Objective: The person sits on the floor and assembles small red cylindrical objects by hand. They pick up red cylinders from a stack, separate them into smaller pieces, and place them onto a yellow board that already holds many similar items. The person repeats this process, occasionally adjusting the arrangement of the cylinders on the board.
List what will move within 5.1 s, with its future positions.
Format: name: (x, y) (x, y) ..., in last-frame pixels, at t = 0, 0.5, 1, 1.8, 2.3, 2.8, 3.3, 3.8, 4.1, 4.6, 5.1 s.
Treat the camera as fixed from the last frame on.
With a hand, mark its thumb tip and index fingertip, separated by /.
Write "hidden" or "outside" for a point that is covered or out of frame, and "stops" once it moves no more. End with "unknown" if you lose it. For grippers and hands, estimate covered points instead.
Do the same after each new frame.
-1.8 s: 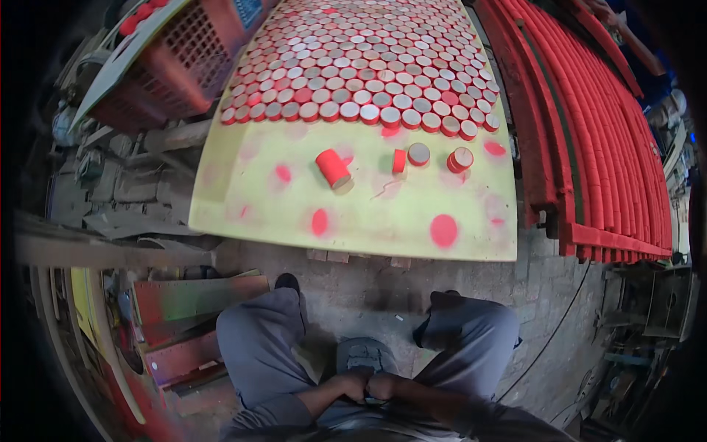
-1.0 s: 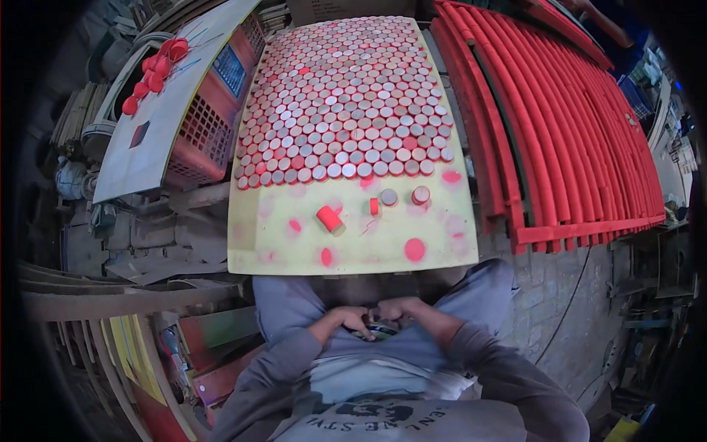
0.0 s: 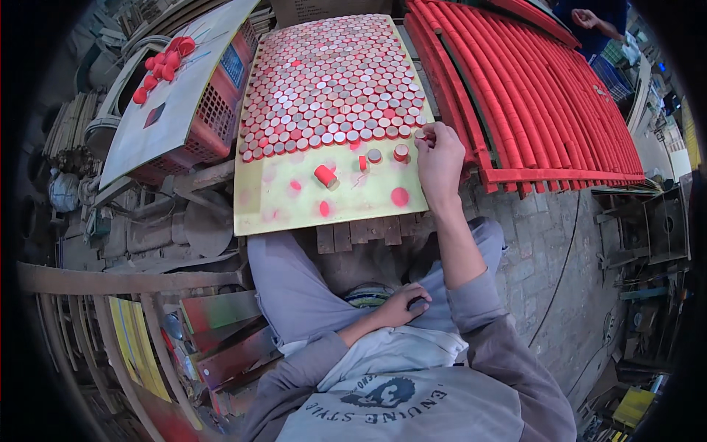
short red cylinder piece: (401, 152) (401, 152) (401, 152) (360, 249) (277, 173) (270, 165) (266, 162) (250, 176) (251, 174) (245, 167) (245, 167)
small red disc: hidden hidden hidden hidden (253, 181) (254, 169) (256, 162) stops
left hand: (426, 307)/(428, 300) (397, 305)/(397, 303) (371, 315)/(372, 309) (366, 264)/(360, 242) (265, 187)/(251, 175) (260, 175)/(232, 156) (263, 168)/(239, 151) (248, 177)/(228, 158) (255, 183)/(233, 162) (249, 177)/(227, 159) (250, 179)/(229, 160)
right hand: (420, 141)/(426, 131) (427, 139)/(434, 130) (418, 155)/(427, 141) (364, 262)/(359, 238) (279, 179)/(281, 167) (280, 167)/(290, 163) (274, 171)/(281, 162) (258, 183)/(266, 173) (270, 179)/(279, 168) (325, 189)/(326, 170) (325, 189)/(326, 170)

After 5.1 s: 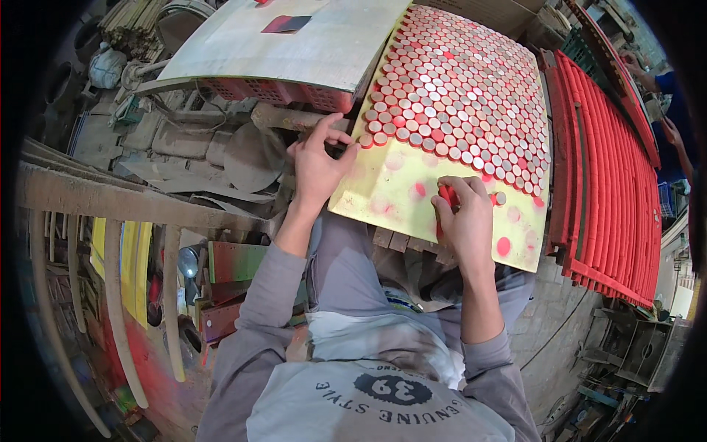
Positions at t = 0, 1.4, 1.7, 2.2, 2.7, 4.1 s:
red cylinder of stacked discs: (447, 194) (447, 192) (447, 192) (454, 196) (463, 239) (419, 160)
small red disc: hidden hidden hidden hidden (450, 237) (368, 159)
left hand: (356, 147)/(342, 116) (376, 132)/(365, 99) (378, 132)/(371, 98) (411, 174)/(415, 143) (453, 248)/(460, 226) (375, 165)/(364, 138)
right hand: (437, 200)/(444, 182) (436, 197)/(446, 178) (436, 198)/(446, 178) (443, 203)/(447, 187) (464, 242)/(463, 230) (410, 170)/(420, 155)

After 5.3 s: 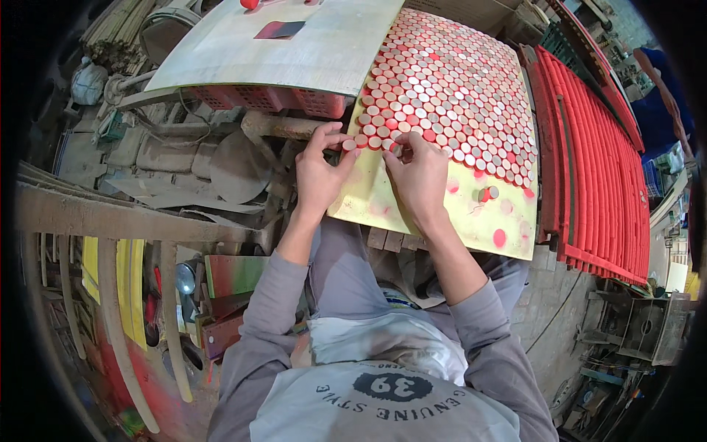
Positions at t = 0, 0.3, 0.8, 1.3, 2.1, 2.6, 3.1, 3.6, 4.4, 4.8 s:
small red disc: (349, 145) (342, 145) (379, 159) (380, 164) (418, 160) (410, 151) stops
small red disc: (484, 194) (484, 194) (484, 194) (484, 194) (484, 194) (484, 194) (482, 191) (431, 161) hidden hidden
small red disc with grey face: (493, 192) (493, 192) (493, 192) (493, 192) (493, 192) (493, 192) (466, 186) (437, 180) (457, 181) (441, 166)
left hand: (357, 151)/(340, 125) (351, 152)/(339, 132) (385, 169)/(381, 153) (382, 172)/(380, 157) (388, 157)/(349, 113) (384, 155)/(347, 113) (377, 154)/(354, 125) (406, 186)/(401, 171) (421, 167)/(408, 158) (416, 167)/(403, 157)
right hand: (389, 155)/(399, 147) (397, 165)/(409, 156) (402, 159)/(414, 161) (396, 170)/(405, 167) (416, 172)/(431, 166) (413, 162)/(423, 159) (481, 200)/(490, 186) (435, 183)/(438, 169) (452, 185)/(457, 181) (441, 165)/(443, 167)

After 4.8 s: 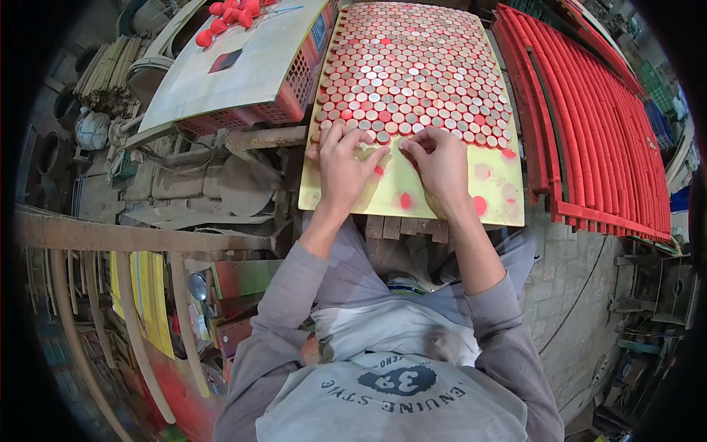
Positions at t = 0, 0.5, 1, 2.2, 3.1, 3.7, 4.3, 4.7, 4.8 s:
left hand: (382, 150)/(367, 144) (414, 277)/(412, 267) (393, 271)/(391, 264) (366, 136)/(319, 99) (399, 151)/(351, 93) (419, 143)/(399, 98) (417, 145)/(401, 98) (468, 210)/(472, 143) (489, 253)/(504, 185)
right hand: (406, 144)/(411, 145) (402, 153)/(414, 147) (404, 147)/(416, 140) (445, 251)/(446, 252) (427, 275)/(434, 267) (542, 177)/(553, 159) (458, 170)/(477, 135) (516, 106)/(536, 82) (526, 61)/(543, 58)

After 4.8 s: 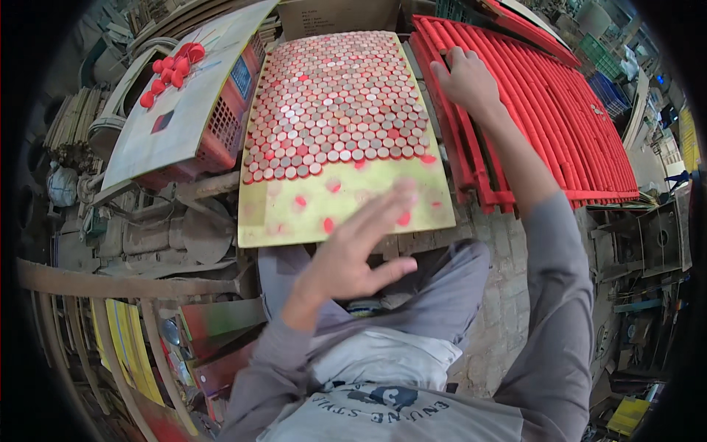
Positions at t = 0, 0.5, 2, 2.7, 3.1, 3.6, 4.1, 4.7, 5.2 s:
long stack of red discs: hidden hidden (403, 179) (404, 276) (407, 268) (408, 264) (403, 263) (395, 262) (394, 266)
left hand: (410, 258)/(409, 190) (363, 292)/(363, 251) (446, 226)/(353, 160) (419, 287)/(409, 234) (422, 279)/(407, 224) (422, 278)/(415, 231) (416, 274)/(411, 239) (407, 270)/(404, 241) (406, 272)/(402, 247)
right hand: (440, 66)/(459, 58) (435, 37)/(447, 40) (397, 125)/(373, 161) (436, 237)/(406, 240) (428, 256)/(429, 233) (425, 262)/(445, 243) (425, 264)/(444, 253) (424, 263)/(432, 255) (412, 276)/(413, 246)

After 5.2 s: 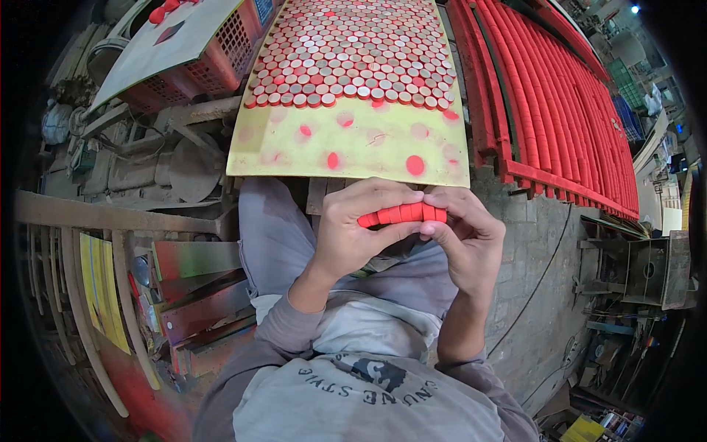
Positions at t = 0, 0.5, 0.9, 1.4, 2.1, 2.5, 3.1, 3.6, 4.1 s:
long stack of red discs: (401, 214) (324, 166) (305, 160) (314, 163) (317, 165) (318, 175) (321, 184) (324, 198) (336, 196)
short red cylinder piece: hidden hidden hidden hidden hidden (364, 148) (357, 169) (384, 154) (367, 173)
left hand: (412, 224)/(413, 193) (347, 167)/(339, 143) (318, 156)/(318, 136) (328, 161)/(326, 139) (335, 165)/(331, 145) (346, 170)/(343, 154) (360, 181)/(354, 159) (365, 201)/(360, 167) (352, 183)/(345, 155)
right hand: (421, 228)/(427, 194) (360, 120)/(365, 96) (350, 112)/(355, 99) (363, 117)/(376, 109) (359, 123)/(370, 120) (366, 154)/(359, 137) (361, 182)/(358, 155) (382, 172)/(380, 143) (365, 179)/(371, 159)

